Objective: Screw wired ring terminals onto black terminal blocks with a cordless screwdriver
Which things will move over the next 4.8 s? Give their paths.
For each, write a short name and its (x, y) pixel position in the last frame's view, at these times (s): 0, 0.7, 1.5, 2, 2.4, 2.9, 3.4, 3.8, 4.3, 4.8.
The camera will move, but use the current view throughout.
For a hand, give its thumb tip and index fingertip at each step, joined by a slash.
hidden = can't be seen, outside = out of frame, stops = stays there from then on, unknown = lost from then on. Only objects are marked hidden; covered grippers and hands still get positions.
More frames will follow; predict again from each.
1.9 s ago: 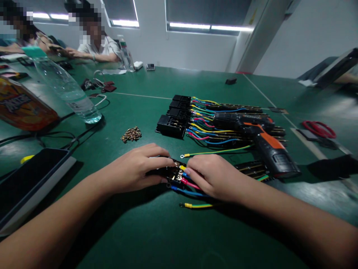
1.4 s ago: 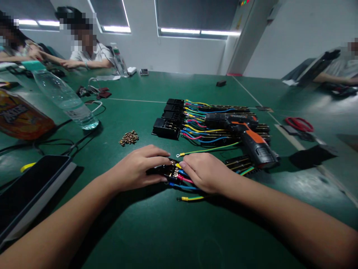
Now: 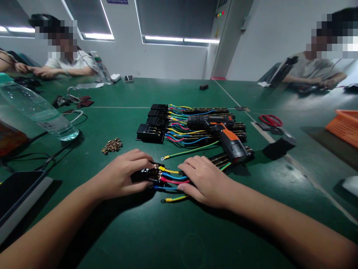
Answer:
black terminal block with colored wires: (152, 173) (152, 173) (151, 173) (151, 173) (152, 171) (153, 167) (155, 159) stops
black and orange cordless screwdriver: (220, 129) (220, 129) (221, 126) (243, 109) (263, 116) (281, 155) (253, 188) (240, 213) (227, 220) (225, 222)
left hand: (149, 180)/(154, 173) (150, 181)/(153, 173) (151, 181)/(153, 172) (152, 183)/(153, 173) (153, 180)/(153, 170) (154, 173)/(155, 166) (156, 165)/(158, 160) stops
right hand: (178, 186)/(179, 172) (218, 140)/(223, 129) (221, 134)/(228, 123) (241, 130)/(238, 126) (270, 133)/(242, 127) (311, 157)/(257, 137) (248, 179)/(217, 172) (229, 205)/(205, 201) (217, 215)/(193, 206) (214, 210)/(187, 209)

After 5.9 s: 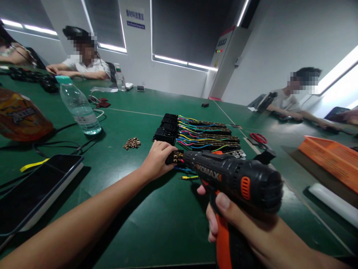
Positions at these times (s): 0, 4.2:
black terminal block with colored wires: (172, 157) (165, 148)
black and orange cordless screwdriver: (229, 193) (192, 192)
left hand: (173, 162)/(177, 151) (163, 151)/(171, 143)
right hand: (214, 193)/(197, 194) (168, 201)/(186, 149)

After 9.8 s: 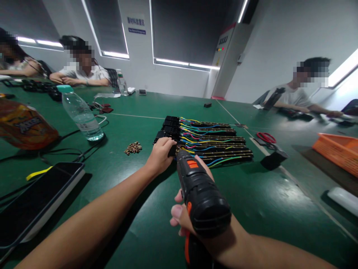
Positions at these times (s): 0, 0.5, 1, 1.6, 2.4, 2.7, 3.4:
black and orange cordless screwdriver: hidden (224, 191) (269, 213) (232, 199) (229, 204) (230, 203) (222, 204)
left hand: (171, 154)/(177, 144) (171, 155)/(178, 145) (174, 155)/(177, 145) (178, 157)/(177, 145) (177, 156)/(177, 146) stops

